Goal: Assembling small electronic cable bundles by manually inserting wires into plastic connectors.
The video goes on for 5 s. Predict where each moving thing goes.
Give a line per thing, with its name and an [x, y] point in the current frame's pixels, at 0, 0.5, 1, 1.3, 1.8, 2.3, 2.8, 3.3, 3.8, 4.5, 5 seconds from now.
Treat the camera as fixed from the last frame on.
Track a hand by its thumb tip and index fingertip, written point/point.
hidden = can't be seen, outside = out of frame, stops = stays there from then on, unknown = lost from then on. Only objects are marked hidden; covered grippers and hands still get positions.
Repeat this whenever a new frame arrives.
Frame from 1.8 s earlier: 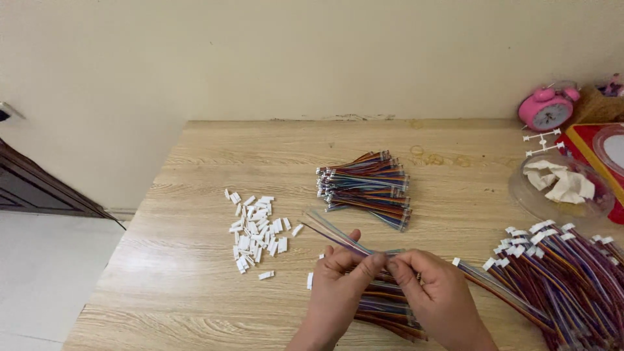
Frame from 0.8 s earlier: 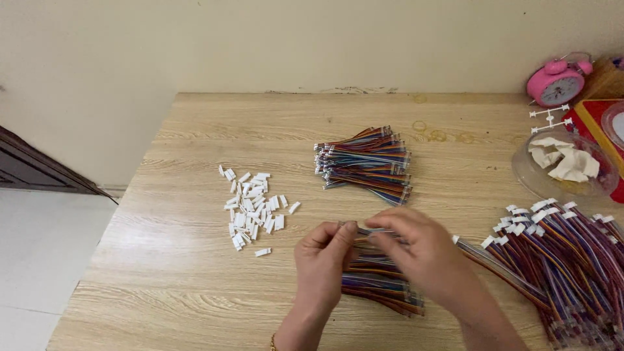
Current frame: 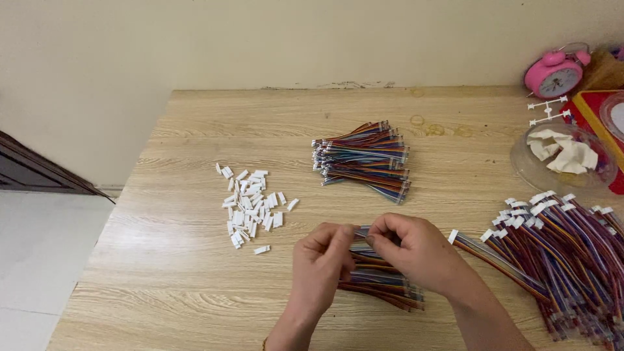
multicolored wire bundle: [363, 235] [362, 236] [363, 234] [362, 234] [365, 231] [367, 231] [366, 238] [363, 244] [362, 245] [363, 246] [386, 248]
white plastic connector: hidden hidden hidden hidden hidden [319, 261] [350, 248] [349, 244] stops
left hand: [342, 226]/[357, 238] [353, 231]/[357, 235] [343, 223]/[357, 237] [351, 229]/[356, 238] [343, 238]/[351, 218] [342, 240]/[349, 219] [348, 249]/[353, 250] [342, 241]/[349, 243] [342, 242]/[349, 244] [345, 243]/[351, 245] [350, 245]/[355, 243]

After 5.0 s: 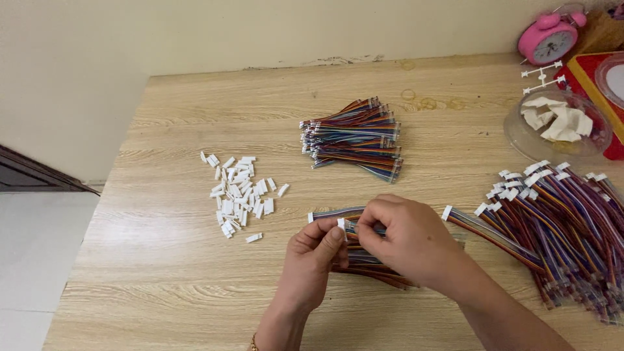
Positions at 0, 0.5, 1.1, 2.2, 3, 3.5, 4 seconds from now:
multicolored wire bundle: [375, 231] [377, 232] [377, 236] [381, 233] [364, 233] stops

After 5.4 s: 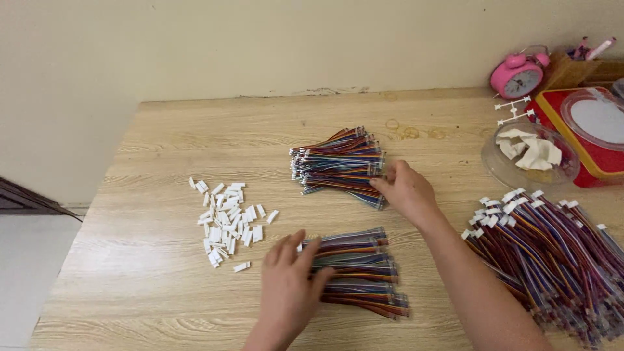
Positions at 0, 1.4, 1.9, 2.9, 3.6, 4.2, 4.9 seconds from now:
multicolored wire bundle: hidden [312, 222] [315, 224] [326, 227] [338, 228] [345, 227] [355, 229]
left hand: [324, 266]/[312, 238] [333, 232]/[341, 235] [334, 232]/[344, 231] [307, 227]/[316, 229] [299, 224]/[306, 228] [321, 233]/[330, 236] [323, 234]/[328, 227]
right hand: [373, 181]/[389, 169] [363, 241]/[365, 213] [366, 239]/[365, 224] [374, 237]/[372, 223] [367, 231]/[376, 212] [336, 242]/[329, 238] [341, 242]/[338, 237]

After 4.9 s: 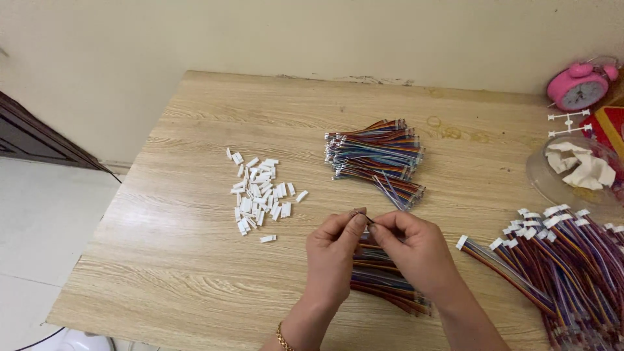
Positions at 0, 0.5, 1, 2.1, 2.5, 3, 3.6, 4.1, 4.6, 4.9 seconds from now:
multicolored wire bundle: [392, 219] [400, 221] [406, 228] [412, 229] [408, 217] [408, 213] [408, 212] [405, 207] [410, 209] [412, 215]
white plastic connector: [301, 196] [301, 196] [301, 196] [301, 196] [301, 196] [301, 196] [301, 196] [314, 200] [323, 203] [351, 222]
left hand: [361, 219]/[365, 213] [363, 222]/[368, 226] [368, 224]/[373, 222] [368, 223]/[373, 220] [364, 223]/[373, 224] [344, 218]/[364, 223] [356, 223]/[361, 228] [323, 199]/[320, 197] [319, 208]/[317, 204] [350, 230]/[352, 209]
right hand: [376, 230]/[372, 226] [381, 232]/[378, 233] [383, 235]/[379, 235] [385, 233]/[389, 232] [378, 232]/[372, 231] [373, 229]/[368, 232] [370, 233]/[365, 235] [372, 221]/[371, 225] [374, 226]/[373, 233] [375, 237]/[374, 242]

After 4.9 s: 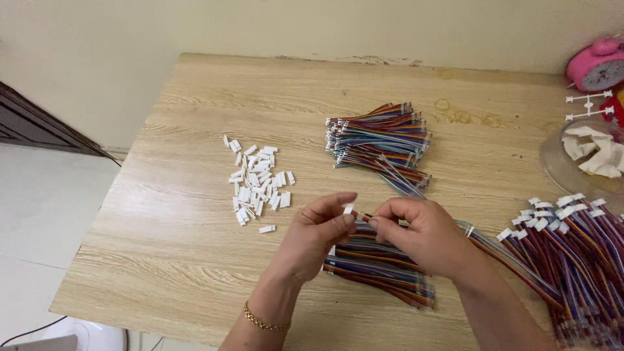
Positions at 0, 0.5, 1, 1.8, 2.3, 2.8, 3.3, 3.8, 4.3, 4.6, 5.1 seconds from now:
multicolored wire bundle: [413, 201] [422, 209] [424, 212] [432, 216] [435, 216] [435, 217] [437, 216] [439, 213] [440, 217] [437, 219] [433, 219]
white plastic connector: [348, 210] [355, 214] [359, 216] [362, 218] [365, 221] [368, 220] [368, 220] [368, 216] [374, 223] stops
left hand: [349, 218]/[351, 196] [350, 214]/[358, 199] [353, 217]/[362, 202] [356, 222]/[361, 207] [360, 227]/[363, 211] [362, 225]/[366, 210] [364, 226]/[368, 210] [363, 224]/[367, 207] [368, 230]/[372, 212] stops
right hand: [374, 224]/[374, 229] [378, 232]/[384, 239] [381, 235]/[388, 239] [382, 236]/[389, 238] [382, 237]/[389, 238] [384, 234]/[390, 238] [384, 232]/[393, 234] [383, 233]/[387, 230] [385, 237]/[390, 235] [384, 234]/[388, 231] [376, 236]/[389, 238]

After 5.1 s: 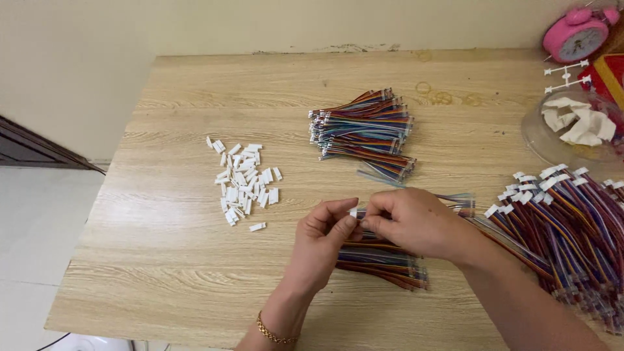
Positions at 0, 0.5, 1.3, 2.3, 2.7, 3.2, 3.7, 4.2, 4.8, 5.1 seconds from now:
multicolored wire bundle: [415, 203] [414, 205] [410, 203] [403, 199] [401, 199] [401, 204] [394, 209] [398, 210] [405, 207] [409, 203]
white plastic connector: [353, 213] [352, 212] [350, 214] [341, 207] [343, 205] [346, 210] [346, 208] [347, 208] [349, 212] [350, 213]
left hand: [350, 218]/[355, 203] [349, 217]/[354, 202] [348, 220]/[353, 204] [340, 213]/[344, 197] [340, 212]/[346, 194] [344, 216]/[348, 199] [343, 213]/[348, 198] [345, 214]/[348, 199] [347, 218]/[351, 203] [350, 220]/[353, 205]
right hand: [361, 225]/[374, 225] [364, 222]/[370, 224] [367, 229]/[372, 227] [365, 224]/[363, 214] [362, 218]/[360, 214] [369, 212]/[364, 210] [362, 216]/[365, 215] [364, 215]/[366, 205] [361, 223]/[363, 219] [360, 222]/[362, 221]

